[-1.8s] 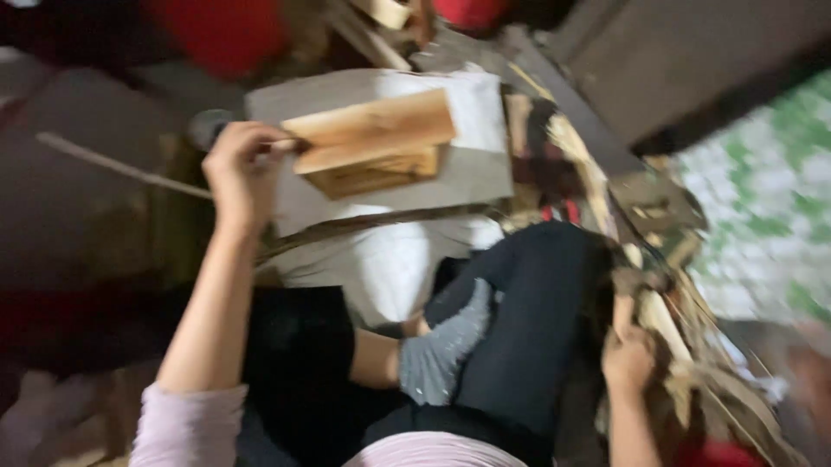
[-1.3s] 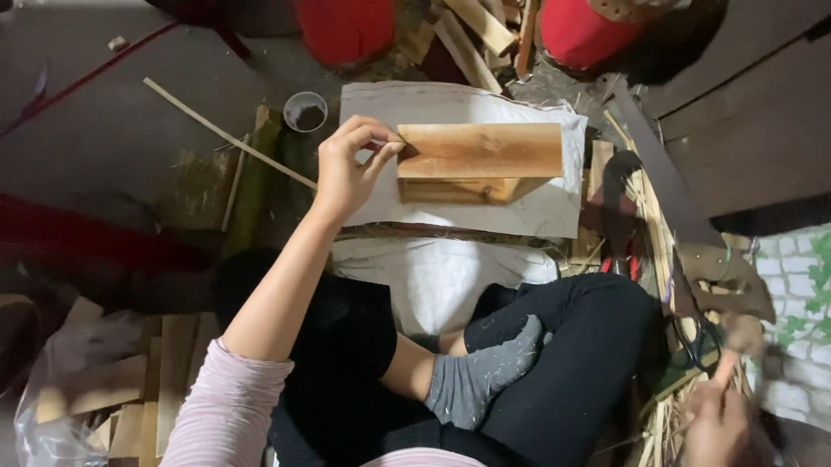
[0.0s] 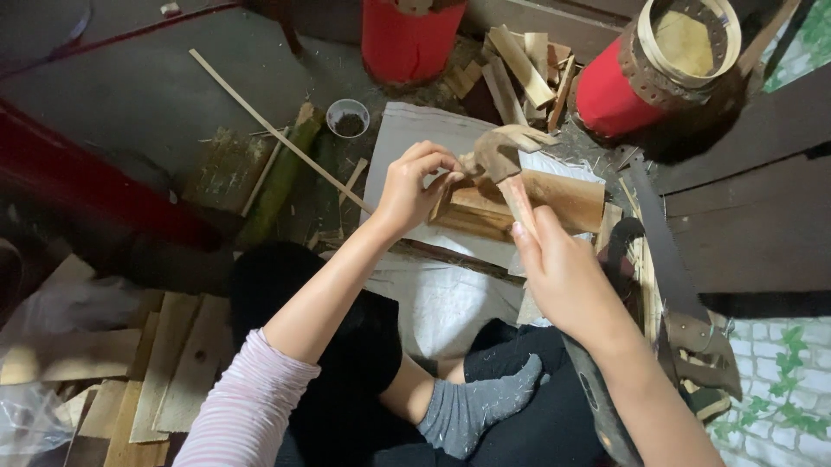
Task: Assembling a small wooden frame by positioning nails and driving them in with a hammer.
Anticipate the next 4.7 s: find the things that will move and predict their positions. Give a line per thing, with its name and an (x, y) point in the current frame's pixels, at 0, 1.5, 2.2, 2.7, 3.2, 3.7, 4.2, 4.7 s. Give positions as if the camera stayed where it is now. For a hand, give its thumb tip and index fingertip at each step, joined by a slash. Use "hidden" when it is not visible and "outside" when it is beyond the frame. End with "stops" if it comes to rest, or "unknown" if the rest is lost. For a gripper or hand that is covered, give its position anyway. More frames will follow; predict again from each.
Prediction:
left hand: (462, 174)/(459, 172) (459, 174)/(459, 171) (461, 173)/(458, 171) (460, 175)/(459, 173) (462, 197)/(460, 161) (469, 208)/(470, 149) stops
right hand: (519, 228)/(521, 242) (517, 229)/(520, 244) (537, 222)/(538, 238) (521, 231)/(524, 245) (519, 234)/(518, 245) (524, 230)/(525, 243) (526, 219)/(534, 235) (516, 223)/(522, 237)

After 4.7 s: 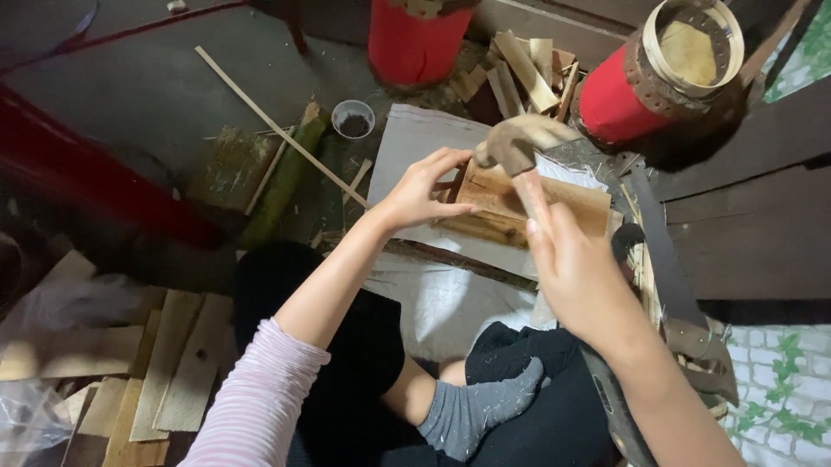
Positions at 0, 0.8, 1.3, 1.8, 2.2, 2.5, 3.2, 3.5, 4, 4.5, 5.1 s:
claw hammer: (558, 259) (574, 256) (562, 268) (570, 262) (572, 264) (593, 284) (593, 300) (517, 349) (451, 361) stops
right hand: (527, 228)/(531, 242) (547, 221)/(542, 223) (531, 229)/(534, 237) (540, 234)/(538, 240) (538, 226)/(542, 240) (579, 255)/(560, 268) (586, 276)/(565, 291) (514, 354)/(503, 357) (437, 352)/(453, 356) (484, 189)/(495, 182) (476, 174)/(480, 174)

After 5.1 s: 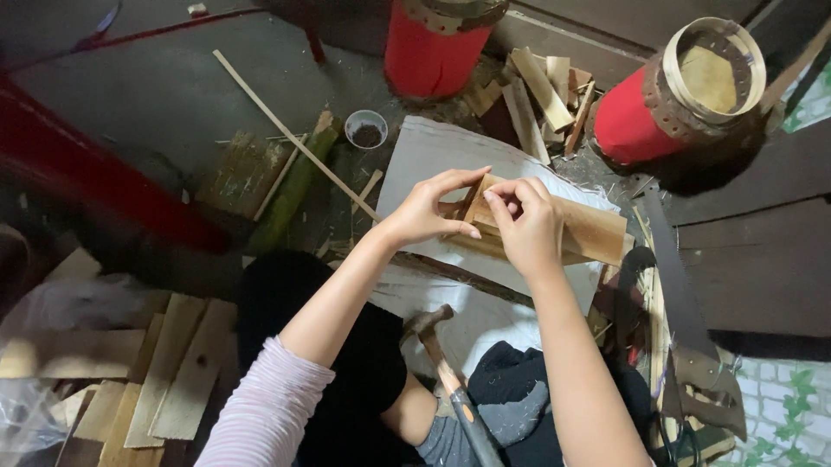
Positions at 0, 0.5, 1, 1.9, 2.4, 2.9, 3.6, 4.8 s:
claw hammer: (453, 387) (453, 387) (453, 387) (457, 387) (609, 398) (612, 314) (590, 302) (588, 303)
right hand: (490, 194)/(494, 194) (489, 195)/(497, 195) (489, 196)/(495, 199) (443, 391)/(457, 386) (622, 444)/(579, 419) (592, 295)/(586, 261) (564, 265)/(553, 219) (561, 282)/(555, 237)

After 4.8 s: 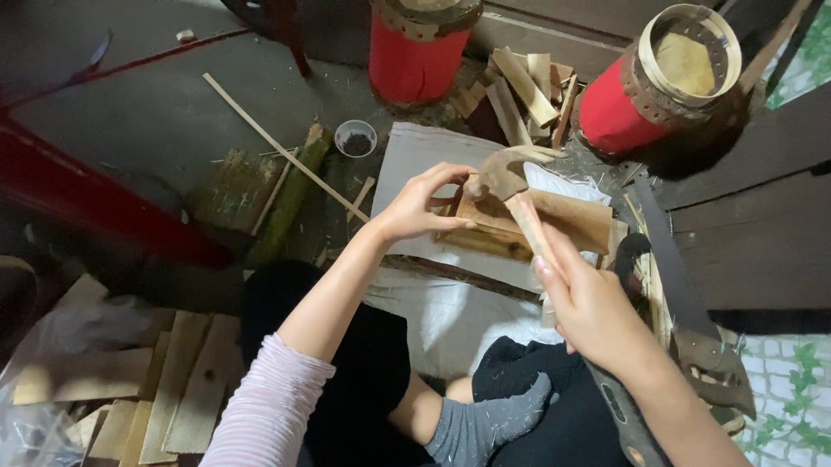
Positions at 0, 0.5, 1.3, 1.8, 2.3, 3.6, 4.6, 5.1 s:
claw hammer: (562, 285) (587, 277) (559, 284) (574, 278) (581, 265) (574, 304) hidden hidden
left hand: (471, 225)/(476, 169) (472, 226)/(478, 178) (471, 225)/(476, 174) (468, 227)/(474, 171) (469, 226)/(474, 169) (470, 226)/(475, 171) (466, 238)/(489, 181) (361, 129)/(353, 113)
right hand: (542, 269)/(536, 227) (562, 239)/(544, 211) (541, 267)/(527, 213) (556, 260)/(549, 222) (565, 268)/(558, 215) (537, 272)/(530, 217) unknown

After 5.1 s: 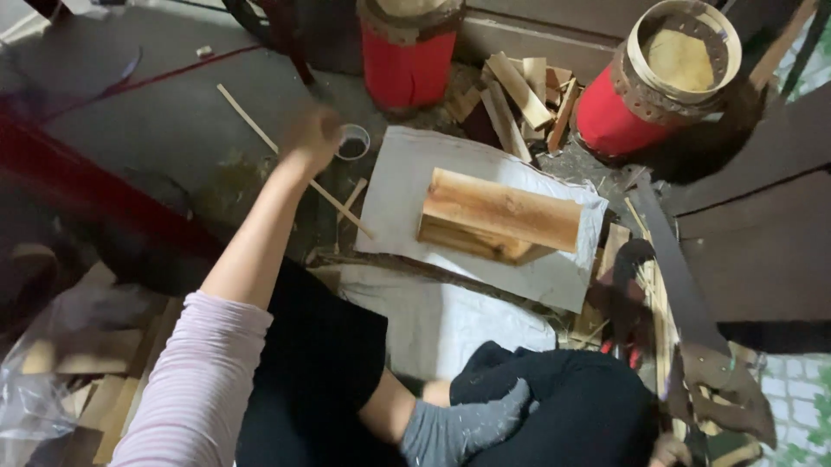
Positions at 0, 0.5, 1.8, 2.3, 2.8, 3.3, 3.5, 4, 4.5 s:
claw hammer: hidden (490, 389) (433, 375) (435, 385) stops
small wooden frame: (497, 215) (497, 215) (497, 215) (497, 215) (497, 215) (485, 216) (484, 211) (482, 205) (481, 205)
small nail: hidden hidden hidden (456, 337) (542, 353) (570, 383) (566, 376) (576, 371) (572, 367)
left hand: (340, 129)/(335, 114) (338, 138)/(339, 145) (340, 140)/(338, 143) (454, 337)/(441, 338) (559, 279)/(557, 204) (561, 259)/(566, 200) (559, 249)/(566, 195) (555, 242)/(563, 191) (554, 246)/(555, 196)

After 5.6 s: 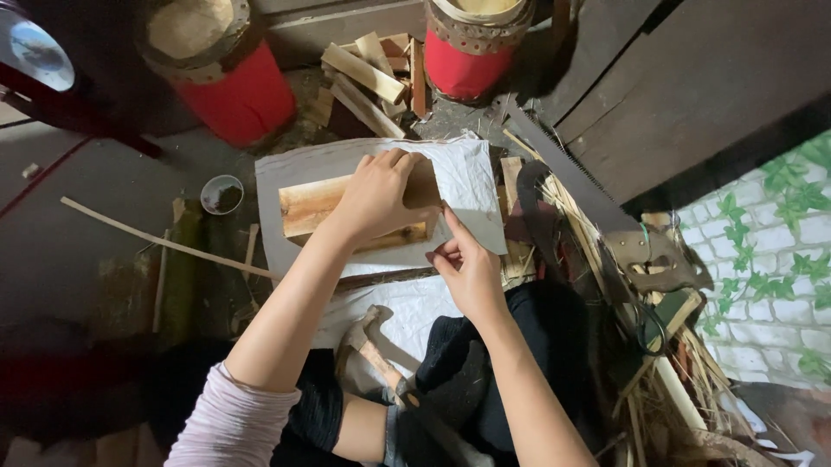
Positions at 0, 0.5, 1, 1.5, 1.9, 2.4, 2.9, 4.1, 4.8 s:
small nail: (431, 256) (454, 227) (431, 175) stops
left hand: (431, 215)/(420, 162) (427, 215)/(419, 161) (432, 215)/(421, 164) (433, 215)/(421, 166) (412, 221)/(382, 149) (396, 241)/(378, 191) (397, 241)/(378, 192) (406, 230)/(382, 192) (423, 192)/(424, 177)
right hand: (433, 257)/(449, 210) (451, 233)/(454, 214) (437, 174)/(435, 168) (433, 179)/(431, 173) stops

